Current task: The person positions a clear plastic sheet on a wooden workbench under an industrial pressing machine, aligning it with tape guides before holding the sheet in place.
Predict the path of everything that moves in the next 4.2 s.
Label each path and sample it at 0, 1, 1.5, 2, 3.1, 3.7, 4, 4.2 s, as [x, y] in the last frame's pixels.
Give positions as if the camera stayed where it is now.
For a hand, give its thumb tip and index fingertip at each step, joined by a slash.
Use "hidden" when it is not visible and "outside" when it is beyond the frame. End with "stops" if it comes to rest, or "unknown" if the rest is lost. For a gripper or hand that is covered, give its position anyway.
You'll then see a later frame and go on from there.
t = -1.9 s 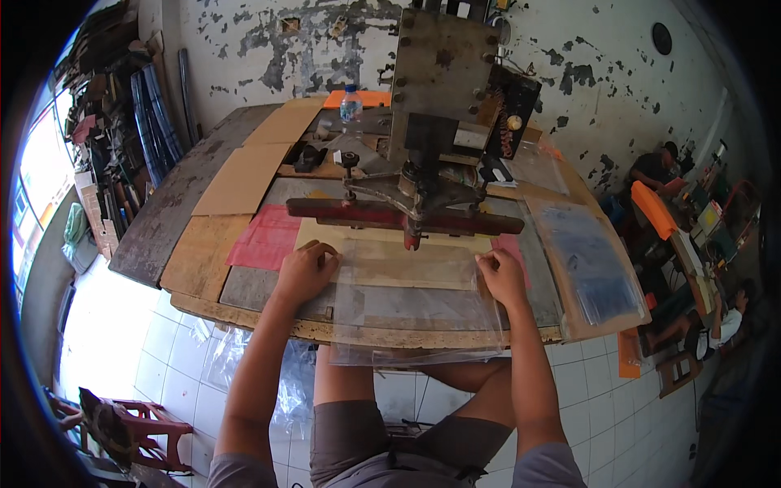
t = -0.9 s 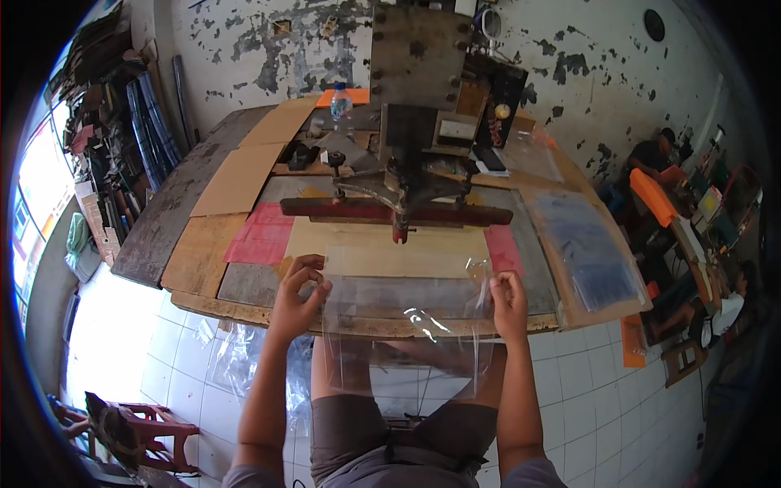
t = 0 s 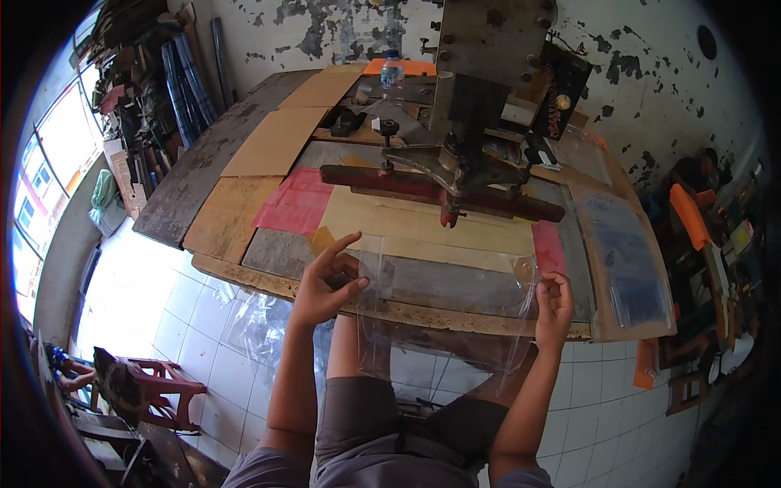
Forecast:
right hand: [542, 285]/[544, 276] [539, 288]/[544, 277] [537, 291]/[544, 278] [537, 290]/[543, 277] [538, 290]/[543, 277] [536, 303]/[534, 271] stops

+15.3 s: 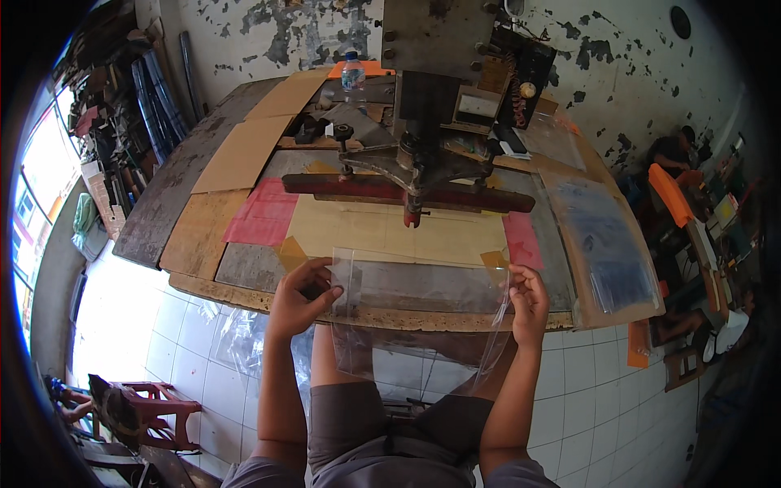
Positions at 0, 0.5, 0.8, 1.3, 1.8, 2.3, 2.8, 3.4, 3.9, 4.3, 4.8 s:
clear plastic bag: [419, 318] [391, 313] [304, 342] [303, 282] [423, 332] [440, 325] [435, 306] [439, 321] [440, 362] [433, 390] [495, 403]
left hand: [338, 292]/[333, 266] [304, 270]/[304, 258] [201, 318]/[203, 304] [199, 333]/[199, 312] [351, 389]/[352, 382] [403, 407]/[380, 398] [380, 381]/[377, 360] [406, 415]/[403, 413] [438, 475]/[421, 468] [340, 391]/[346, 328] [446, 411]/[444, 320]
right hand: [513, 287]/[512, 267] [512, 283]/[511, 265] [509, 283]/[507, 266] [515, 291]/[510, 281] [405, 451]/[400, 425] [448, 417]/[451, 405] [464, 393]/[464, 377] [453, 399]/[442, 372] [398, 366]/[405, 311] [395, 407]/[416, 346] [416, 407]/[423, 351]

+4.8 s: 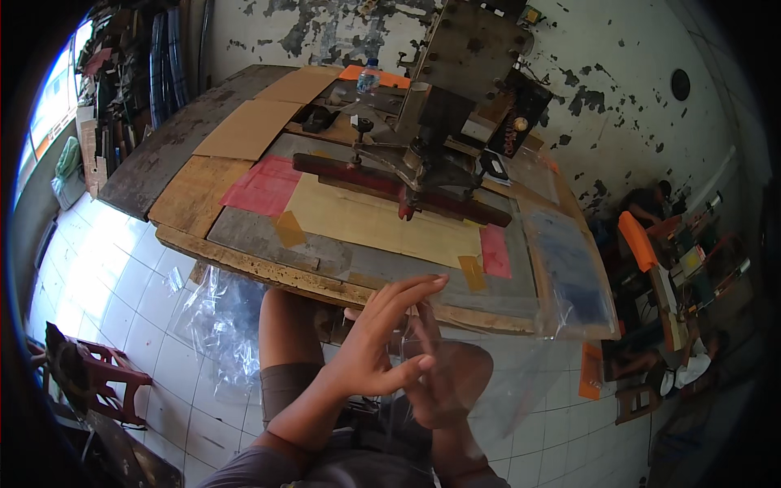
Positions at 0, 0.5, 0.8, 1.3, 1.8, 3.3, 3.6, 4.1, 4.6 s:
clear plastic bag: [476, 366] [461, 378] [458, 376] [458, 372] [459, 372] [456, 374] [456, 375] [449, 369] [421, 378]
left hand: [435, 366]/[436, 287] [415, 393]/[418, 295] [415, 403]/[402, 289] [416, 412]/[401, 294] [418, 417]/[396, 296] [391, 384]/[409, 328] [385, 389]/[406, 333] [326, 370]/[360, 331] [412, 390]/[421, 309]
right hand: [399, 371]/[414, 315] [385, 392]/[380, 342] [384, 401]/[376, 346] [386, 403]/[376, 349] [388, 409]/[377, 348] [370, 394]/[394, 354] [368, 402]/[402, 352] [434, 387]/[525, 345] [380, 378]/[389, 354]

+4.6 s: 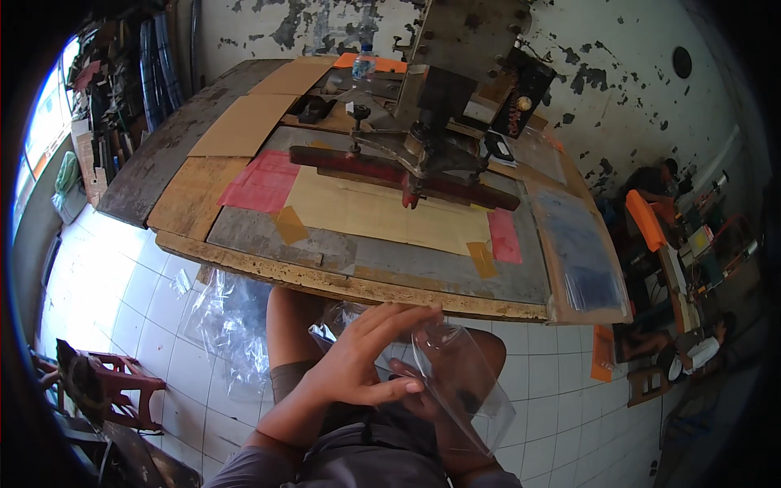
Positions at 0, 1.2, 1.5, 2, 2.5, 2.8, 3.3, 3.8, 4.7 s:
clear plastic bag: [433, 376] [438, 378] [436, 376] [434, 374] [431, 378] [425, 378] [411, 373] [409, 371] [466, 371]
left hand: [424, 390]/[430, 305] [422, 390]/[437, 320] [422, 394]/[438, 316] [422, 401]/[426, 307] [423, 401]/[433, 310] [414, 402]/[429, 310] [421, 410]/[436, 326] [430, 414]/[435, 320] [376, 370]/[367, 295]
right hand: [391, 375]/[399, 352] [386, 391]/[398, 367] [385, 390]/[400, 365] [382, 389]/[401, 343] [376, 390]/[378, 344] [373, 391]/[372, 363] [366, 389]/[367, 348] [371, 389]/[389, 349] [504, 395]/[528, 324]

